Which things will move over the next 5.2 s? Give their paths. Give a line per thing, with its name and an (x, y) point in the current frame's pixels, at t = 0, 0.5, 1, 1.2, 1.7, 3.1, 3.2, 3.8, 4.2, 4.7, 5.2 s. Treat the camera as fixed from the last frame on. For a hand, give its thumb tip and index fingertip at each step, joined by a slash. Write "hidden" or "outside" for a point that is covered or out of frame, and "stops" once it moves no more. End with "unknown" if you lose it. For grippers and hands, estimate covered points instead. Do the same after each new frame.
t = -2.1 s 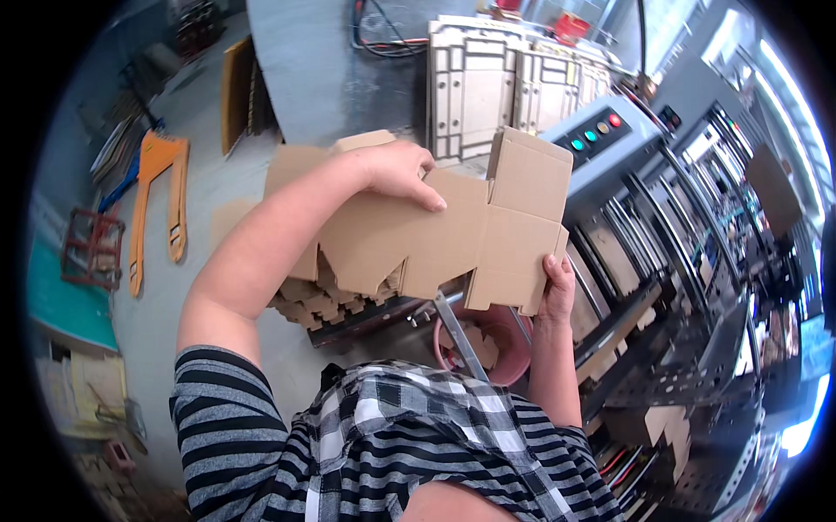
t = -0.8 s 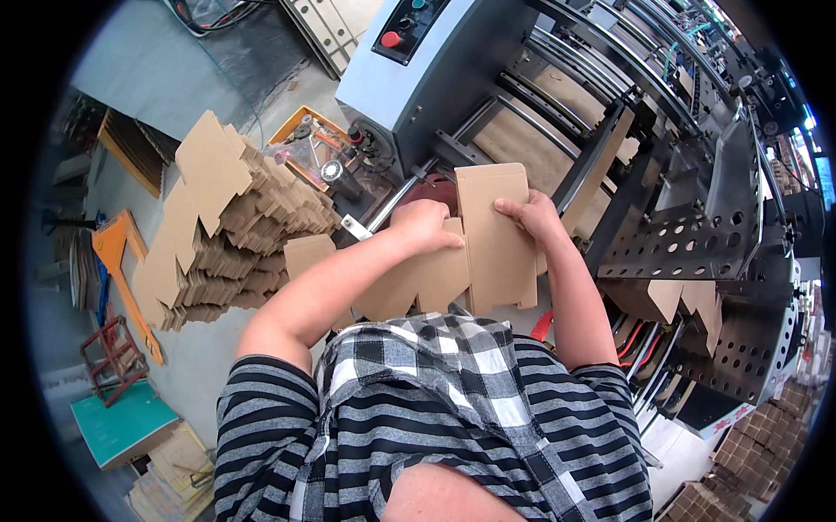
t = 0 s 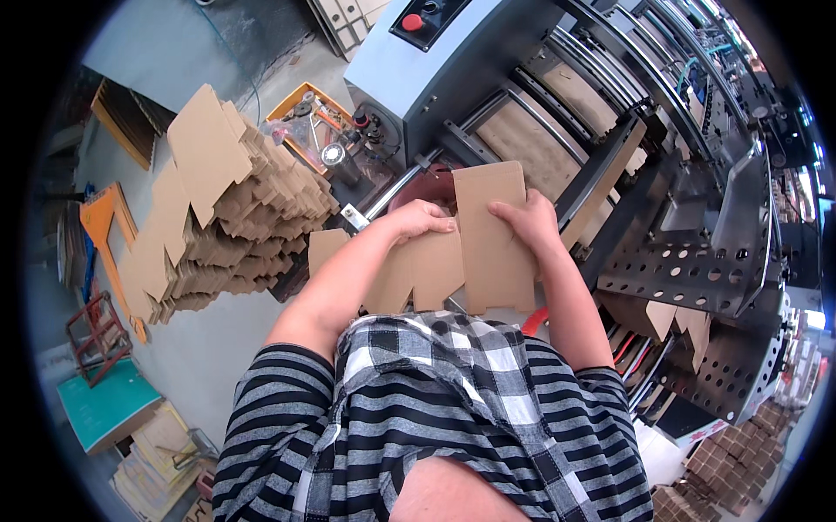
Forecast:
bundle of flat brown cardboard box blanks: (428, 261) (427, 264) (425, 266) (427, 267) (427, 270) (423, 271) (423, 272) (422, 272) (416, 268) (411, 271) (252, 241)
left hand: (455, 228)/(452, 228) (457, 228)/(457, 225) (455, 230)/(455, 227) (457, 233)/(457, 230) (459, 235)/(456, 231) (452, 239)/(448, 233) (450, 238)/(447, 232) (449, 237)/(446, 232) (434, 232)/(436, 227) (450, 240)/(442, 215) (360, 185)/(347, 117)
right hand: (494, 206)/(519, 206) (492, 210)/(519, 203) (487, 226)/(503, 213) (501, 216)/(504, 215) (489, 198)/(501, 164) (462, 199)/(470, 192) (460, 202)/(467, 194) (463, 245)/(472, 236) (502, 213)/(507, 211) (452, 234)/(444, 216) (422, 180)/(403, 151)

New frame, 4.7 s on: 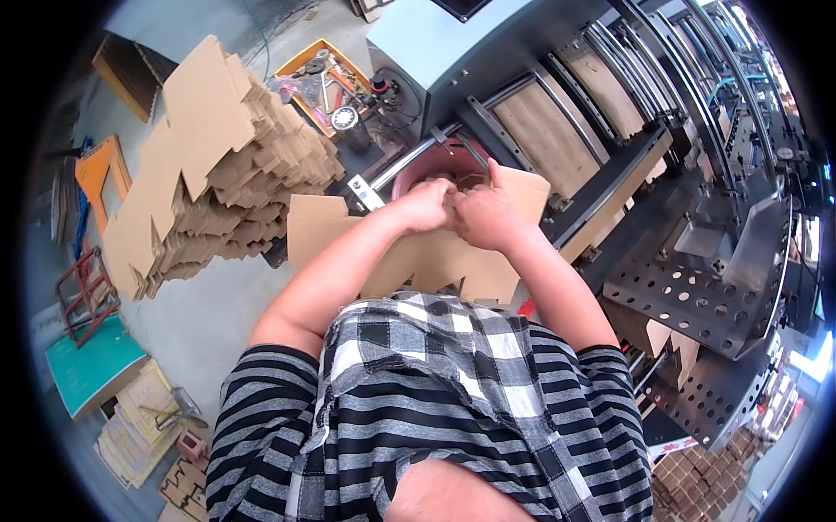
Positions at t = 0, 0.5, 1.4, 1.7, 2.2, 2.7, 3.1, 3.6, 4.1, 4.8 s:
bundle of flat brown cardboard box blanks: (418, 254) (254, 229) (122, 177) (130, 165) (103, 202) (105, 192) (124, 167) (98, 202) (104, 185) (114, 179)
left hand: (464, 227)/(458, 198) (396, 180)/(394, 94) (104, 180)/(82, 166) (125, 173)/(100, 172) (123, 168)/(102, 176) stops
right hand: (466, 221)/(460, 200) (482, 192)/(492, 175) (196, 61)/(193, 31) (200, 74)/(200, 34) unknown

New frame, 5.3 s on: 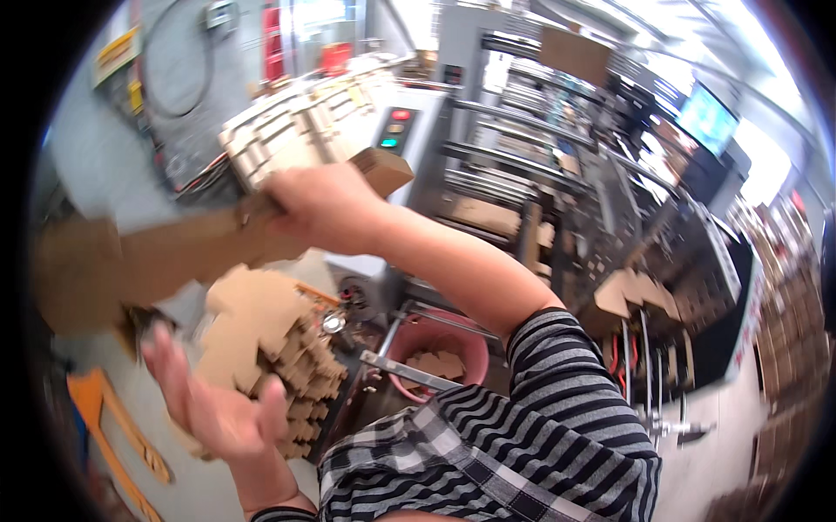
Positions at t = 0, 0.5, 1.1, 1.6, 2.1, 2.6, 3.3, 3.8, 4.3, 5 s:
bundle of flat brown cardboard box blanks: (222, 235) (724, 219) (655, 277) (641, 290) (643, 296) (645, 298) (637, 301) (633, 302) (627, 301) (629, 296)
left hand: (258, 370)/(187, 363) (464, 302)/(469, 253) (469, 326)/(494, 280) (462, 343)/(483, 303) (447, 352)/(462, 320) (454, 353)/(469, 324) (459, 358)/(471, 332) (468, 357)/(479, 332) (474, 358)/(486, 335) (481, 354)/(493, 333)
right hand: (283, 225)/(285, 198) (734, 250)/(731, 248) (654, 290)/(651, 296) (632, 299)/(629, 310) (645, 305)/(645, 311) (647, 304)/(648, 309) (666, 313)/(667, 316) (665, 315)/(665, 320) (663, 301)/(660, 324) (657, 306)/(657, 319)

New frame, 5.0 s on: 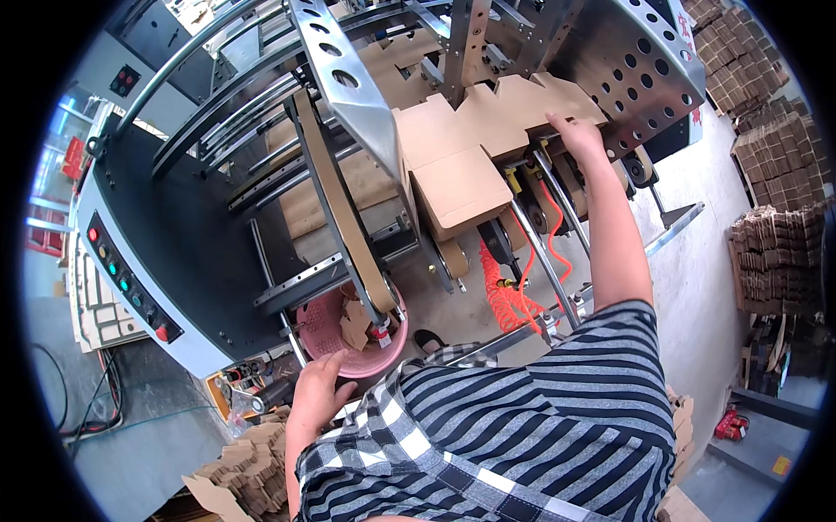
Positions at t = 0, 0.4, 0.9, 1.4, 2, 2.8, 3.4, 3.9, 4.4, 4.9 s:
left hand: (352, 388)/(344, 352) (353, 397)/(343, 363) (346, 414)/(333, 383) (341, 418)/(329, 390) (352, 407)/(343, 378) (359, 397)/(351, 366) (362, 393)/(355, 364) (364, 398)/(356, 367) (344, 420)/(325, 396) outside
right hand: (548, 117)/(559, 128) (480, 231)/(481, 229) (470, 219)/(478, 218) (467, 219)/(479, 219) (582, 163)/(580, 164) (574, 164)/(574, 164) (581, 151)/(583, 152) (580, 147)/(587, 147) (291, 132)/(219, 115) (207, 461)/(203, 441)

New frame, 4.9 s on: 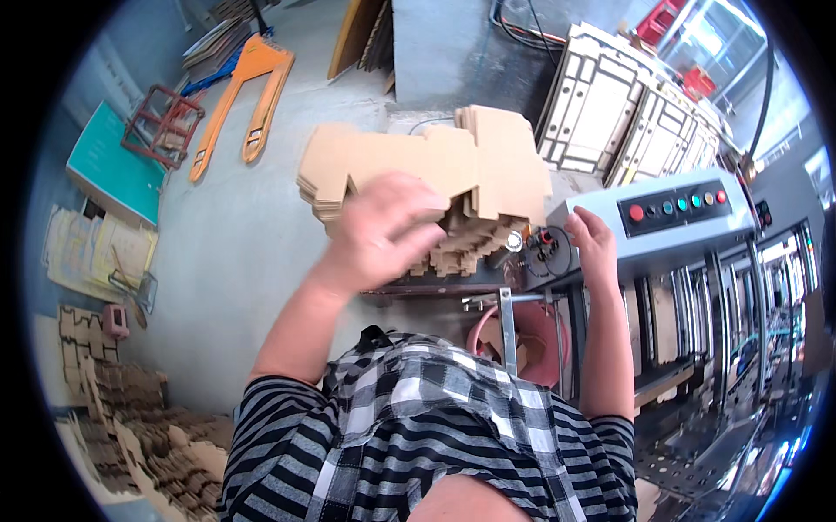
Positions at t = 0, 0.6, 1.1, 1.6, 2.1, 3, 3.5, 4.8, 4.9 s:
bundle of flat brown cardboard box blanks: (425, 163) (417, 178) (416, 177) (414, 160) (414, 148) (412, 156) (419, 158) (430, 147) (437, 146)
left hand: (427, 232)/(432, 203) (320, 147)/(319, 153) (320, 150)/(328, 150) (314, 141)/(314, 131) (310, 131)/(305, 106) (310, 169)/(287, 122) (319, 170)/(295, 114) (432, 160)/(408, 85) (448, 171)/(425, 99)
right hand: (572, 215)/(572, 211) (540, 163)/(537, 175) (533, 159)/(530, 172) (544, 141)/(541, 147) (545, 145)/(548, 144) (548, 179)/(560, 152) (551, 194)/(555, 167) (543, 182)/(549, 150) (543, 179)/(547, 148)

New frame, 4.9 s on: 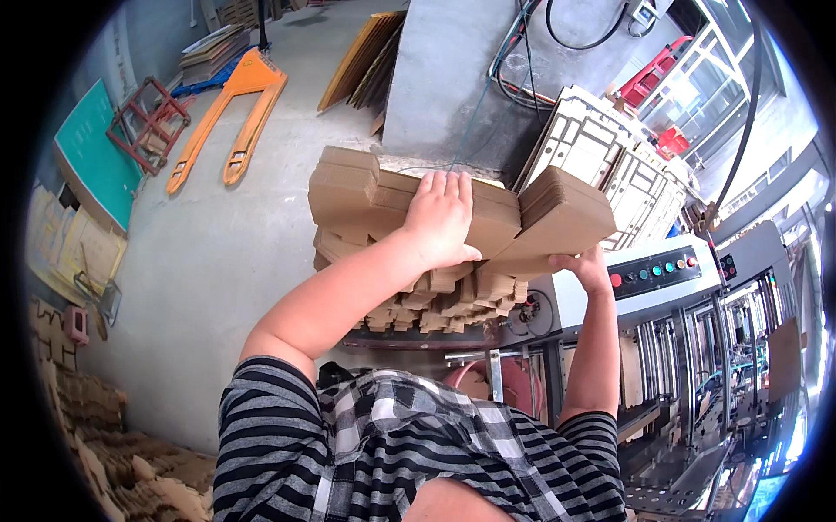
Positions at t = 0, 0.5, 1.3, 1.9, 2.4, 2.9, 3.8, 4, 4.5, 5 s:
bundle of flat brown cardboard box blanks: (464, 219) (465, 219) (461, 222) (463, 223) (459, 215) (465, 225) outside outside outside outside
left hand: (474, 247)/(462, 172) (464, 238)/(452, 171) (457, 240)/(446, 191) (459, 240)/(448, 194) (460, 240)/(446, 200) (451, 242)/(451, 205) (589, 467)/(638, 470) (577, 467)/(620, 478) (553, 449)/(589, 456) (542, 455)/(574, 457)
right hand: (552, 259)/(558, 229) (547, 259)/(552, 231) (594, 248)/(600, 227) (610, 244)/(601, 247) (478, 226)/(486, 174) (475, 243)/(485, 218) unknown

